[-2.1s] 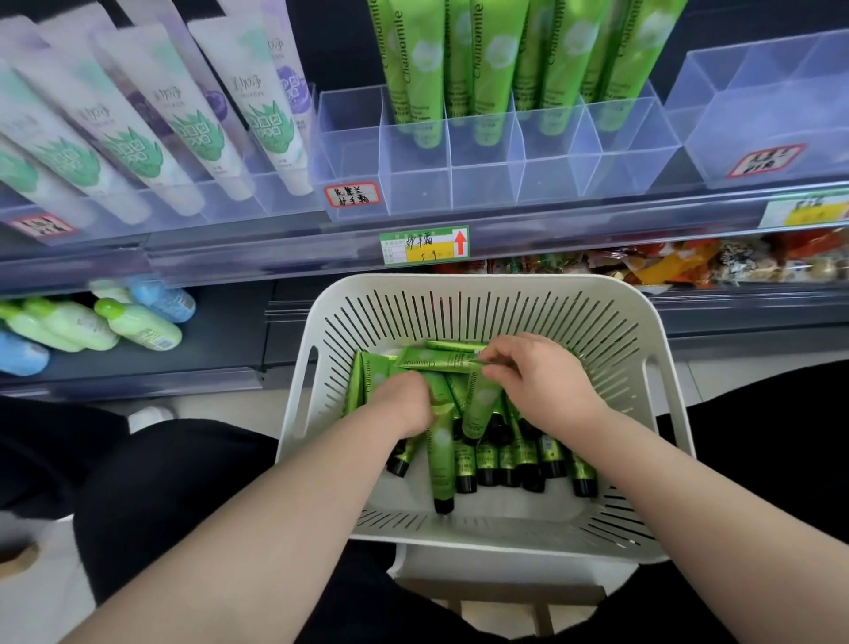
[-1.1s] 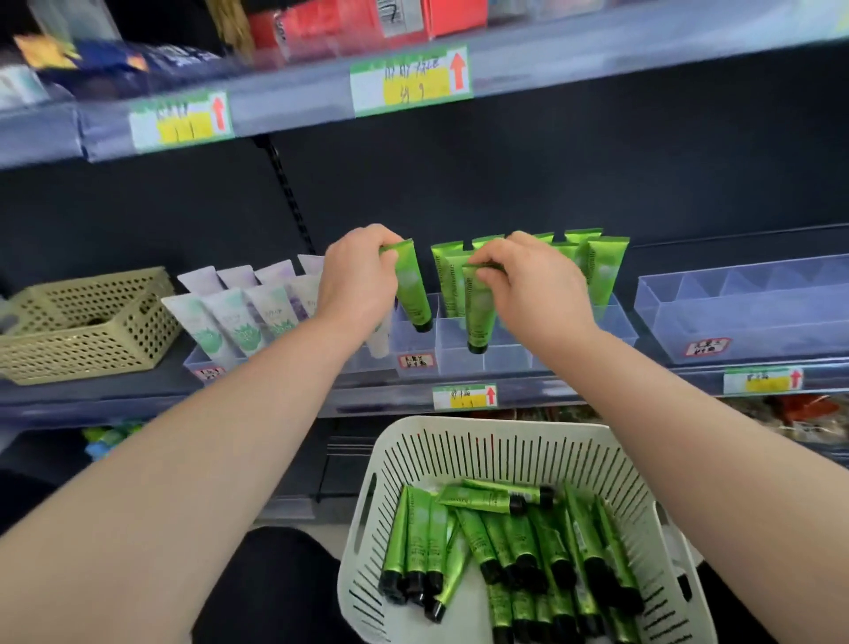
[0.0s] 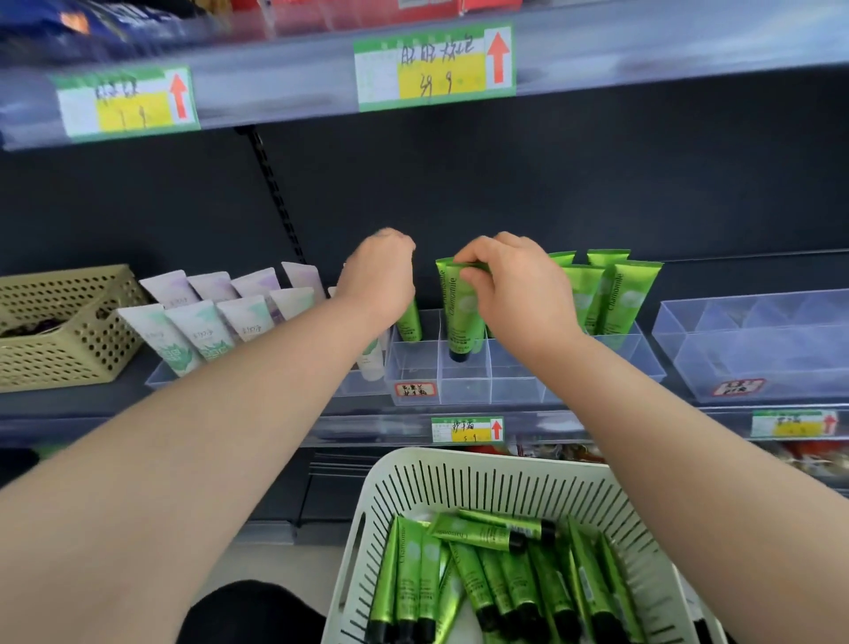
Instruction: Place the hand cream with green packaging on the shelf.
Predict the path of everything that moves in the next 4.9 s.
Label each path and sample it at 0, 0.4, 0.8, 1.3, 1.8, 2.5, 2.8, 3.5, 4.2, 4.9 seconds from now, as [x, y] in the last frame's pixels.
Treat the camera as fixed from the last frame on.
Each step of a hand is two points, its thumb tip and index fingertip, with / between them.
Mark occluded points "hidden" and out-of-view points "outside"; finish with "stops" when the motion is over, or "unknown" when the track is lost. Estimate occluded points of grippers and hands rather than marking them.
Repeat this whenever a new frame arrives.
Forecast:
green hand cream tube: [409, 313] [399, 288] stops
green hand cream tube: [464, 313] [426, 290] [426, 311] [417, 308] stops
green hand cream tube: [478, 534] [478, 534] [478, 534] [478, 534] [478, 534] [478, 534] [478, 534] [478, 534] [498, 537] [492, 589]
green hand cream tube: hidden hidden hidden hidden hidden hidden hidden [566, 599] [570, 565] [560, 567]
left hand: [382, 272]/[406, 249] [363, 300]/[390, 291] [358, 318]/[386, 307] [400, 351]/[424, 339] [445, 475]/[471, 464] [478, 551]/[492, 539] [471, 559]/[487, 545] [468, 564]/[480, 554] [457, 568]/[488, 511] [454, 597]/[465, 563]
right hand: [469, 262]/[459, 257] [426, 243]/[419, 237] [432, 272]/[417, 265] [453, 304]/[442, 288] [556, 479]/[541, 463] [579, 570]/[587, 552] [568, 599]/[581, 542] [557, 600]/[557, 531] [561, 517]/[563, 509] [555, 530]/[554, 520]

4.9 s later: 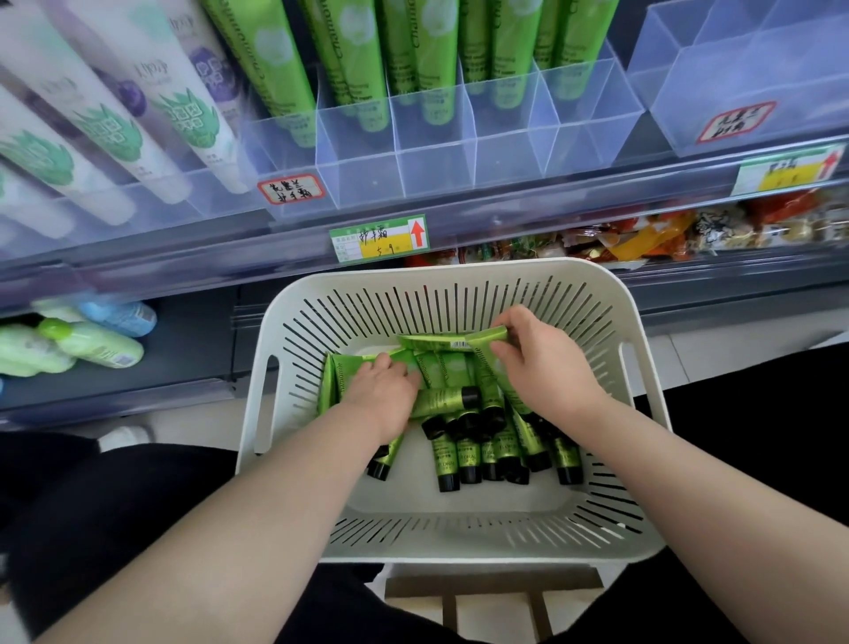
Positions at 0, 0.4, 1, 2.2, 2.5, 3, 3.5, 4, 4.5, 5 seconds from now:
green hand cream tube: [438, 401] [441, 388] [501, 116] [589, 18] [579, 26] stops
green hand cream tube: [503, 372] [507, 352] [646, 147] outside [634, 11] [615, 48] [629, 32] stops
left hand: [399, 414]/[409, 383] [423, 388]/[426, 358] outside outside outside outside [490, 55]/[529, 9] [383, 328]/[398, 308] [376, 367]/[386, 349] [380, 366]/[392, 350]
right hand: [495, 337]/[495, 328] [505, 319]/[505, 309] [736, 39]/[729, 6] outside outside outside [616, 104]/[579, 40] [514, 345]/[478, 327] [471, 400]/[447, 371] [450, 430]/[445, 359]

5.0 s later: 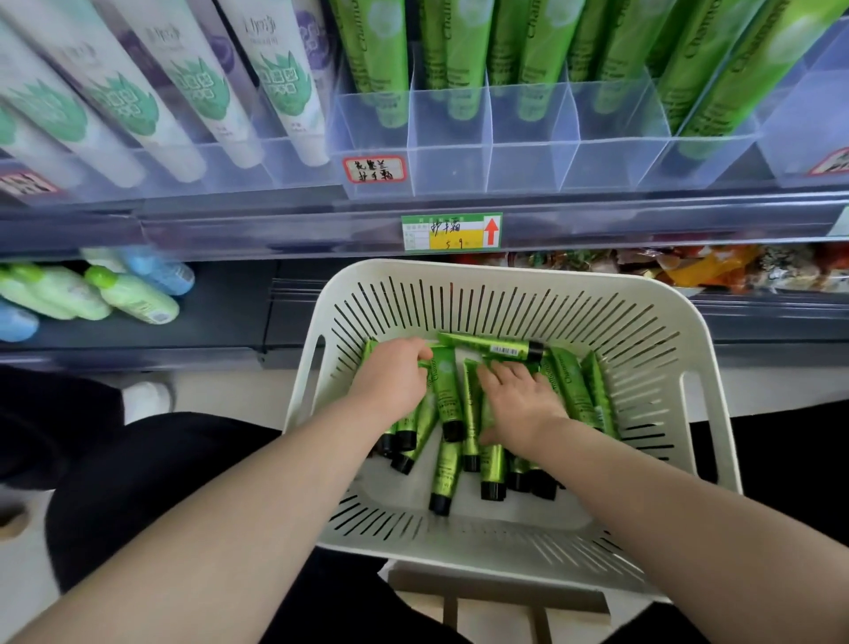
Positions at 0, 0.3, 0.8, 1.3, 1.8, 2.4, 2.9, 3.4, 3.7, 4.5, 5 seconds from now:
green hand cream tube: [447, 393] [447, 393] [467, 395] [479, 410] [526, 277] [643, 12] [617, 55] [611, 46] stops
green hand cream tube: [492, 458] [500, 450] [539, 416] [546, 406] [625, 310] [734, 169] [721, 155] [717, 21] [670, 42] [646, 71] [646, 71]
left hand: [419, 363]/[432, 348] [421, 364]/[430, 351] [466, 372]/[453, 344] [481, 355]/[481, 366] [512, 197]/[532, 197] outside outside outside outside [527, 118]/[561, 110] [463, 316]/[481, 309]
right hand: [481, 437]/[483, 364] [491, 405]/[490, 374] [546, 378]/[540, 367] [554, 367]/[547, 354] [670, 255]/[645, 247] outside/[808, 54] [838, 37]/[810, 22] outside outside [685, 122]/[655, 78] [606, 370]/[567, 340]

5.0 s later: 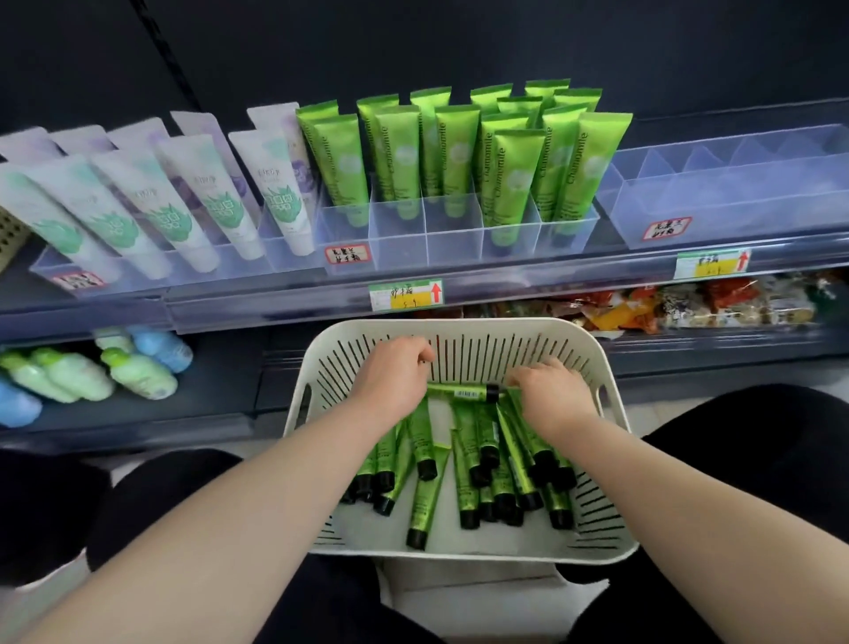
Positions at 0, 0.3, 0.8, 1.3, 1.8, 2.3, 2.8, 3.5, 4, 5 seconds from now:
green hand cream tube: [422, 438] [422, 438] [422, 438] [438, 432] [441, 435] [444, 413] [453, 290] [456, 152] [449, 181] [436, 185]
green hand cream tube: hidden [517, 455] [512, 452] [502, 417] [502, 418] [512, 394] [535, 307] [544, 274] [530, 284] [424, 422]
left hand: [421, 359]/[436, 353] [417, 392]/[432, 388] [392, 412]/[410, 402] [423, 458]/[434, 442] [427, 448]/[428, 434] [451, 383]/[448, 383] [448, 242]/[450, 221] [445, 92]/[451, 77] [444, 133]/[446, 118] [410, 343]/[433, 338]
right hand: [539, 395]/[509, 375] [526, 405]/[506, 389] [509, 408]/[492, 398] [505, 382]/[482, 374] [497, 391]/[487, 380] [511, 366]/[498, 355] [543, 265]/[529, 247] [538, 205]/[515, 197] [561, 258]/[505, 237] [496, 388]/[486, 392]

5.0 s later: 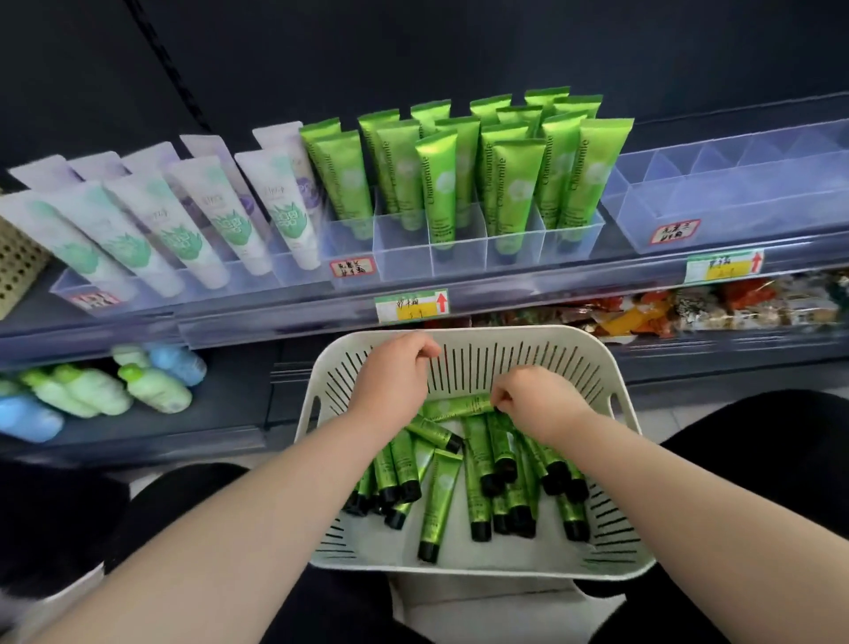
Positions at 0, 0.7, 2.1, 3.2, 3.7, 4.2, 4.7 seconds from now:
green hand cream tube: [432, 433] [410, 420] [499, 412] [473, 182] [453, 171] [459, 200] [467, 205]
green hand cream tube: [405, 465] [405, 465] [444, 445] [396, 195] [381, 162] [392, 191] [392, 203]
left hand: [417, 353]/[440, 348] [381, 418]/[391, 391] [436, 464]/[427, 443] [374, 147]/[366, 128] [360, 114]/[362, 95] [375, 141]/[378, 121] [357, 147]/[377, 124]
right hand: [505, 397]/[495, 402] [443, 432]/[422, 404] [487, 403]/[486, 386] [489, 132]/[479, 111] [476, 115]/[458, 85] [485, 160]/[456, 134] [490, 172]/[456, 134]

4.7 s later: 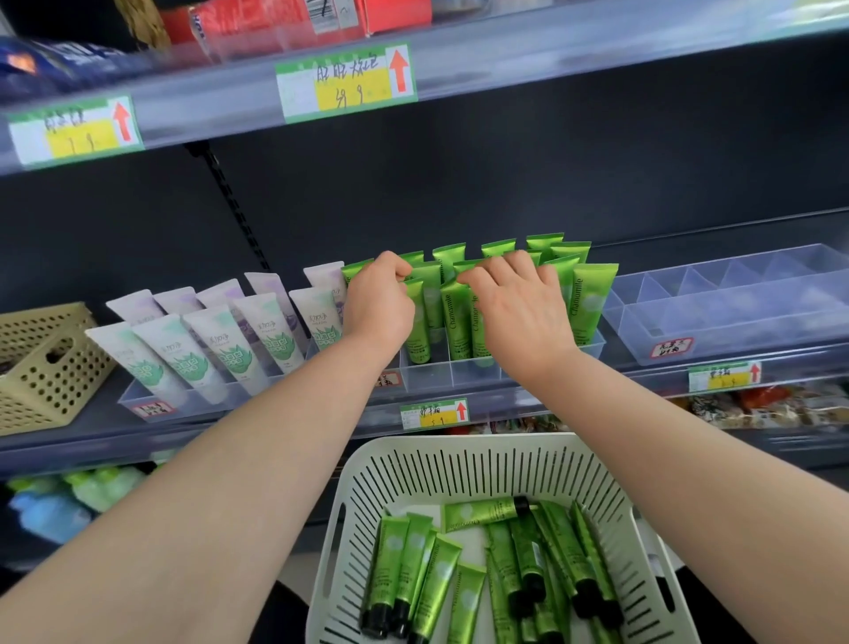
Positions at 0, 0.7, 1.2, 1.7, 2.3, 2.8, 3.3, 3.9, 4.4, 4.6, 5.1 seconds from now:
green hand cream tube: hidden hidden hidden hidden [438, 571] [451, 569] [439, 507] [366, 337] [369, 322] [375, 325] [377, 327]
green hand cream tube: hidden [504, 567] [504, 567] [503, 566] [496, 555] [502, 560] [498, 495] [433, 341] [426, 339] stops
left hand: [389, 284]/[405, 265] [427, 434]/[444, 426] [409, 511]/[421, 496] [396, 534]/[405, 527] [429, 557]/[416, 553] [459, 588]/[430, 559] [453, 478]/[440, 475] [358, 303]/[352, 285] [361, 284]/[367, 271] [358, 295]/[368, 274] [349, 294]/[367, 266]
right hand: [501, 305]/[472, 276] [525, 471]/[492, 450] [519, 556]/[516, 539] [532, 578]/[524, 541] [488, 520]/[487, 502] [491, 527]/[487, 509] [494, 485]/[489, 472] [440, 302]/[432, 283] [435, 306]/[420, 287] [439, 319]/[421, 292] [445, 332]/[418, 300]

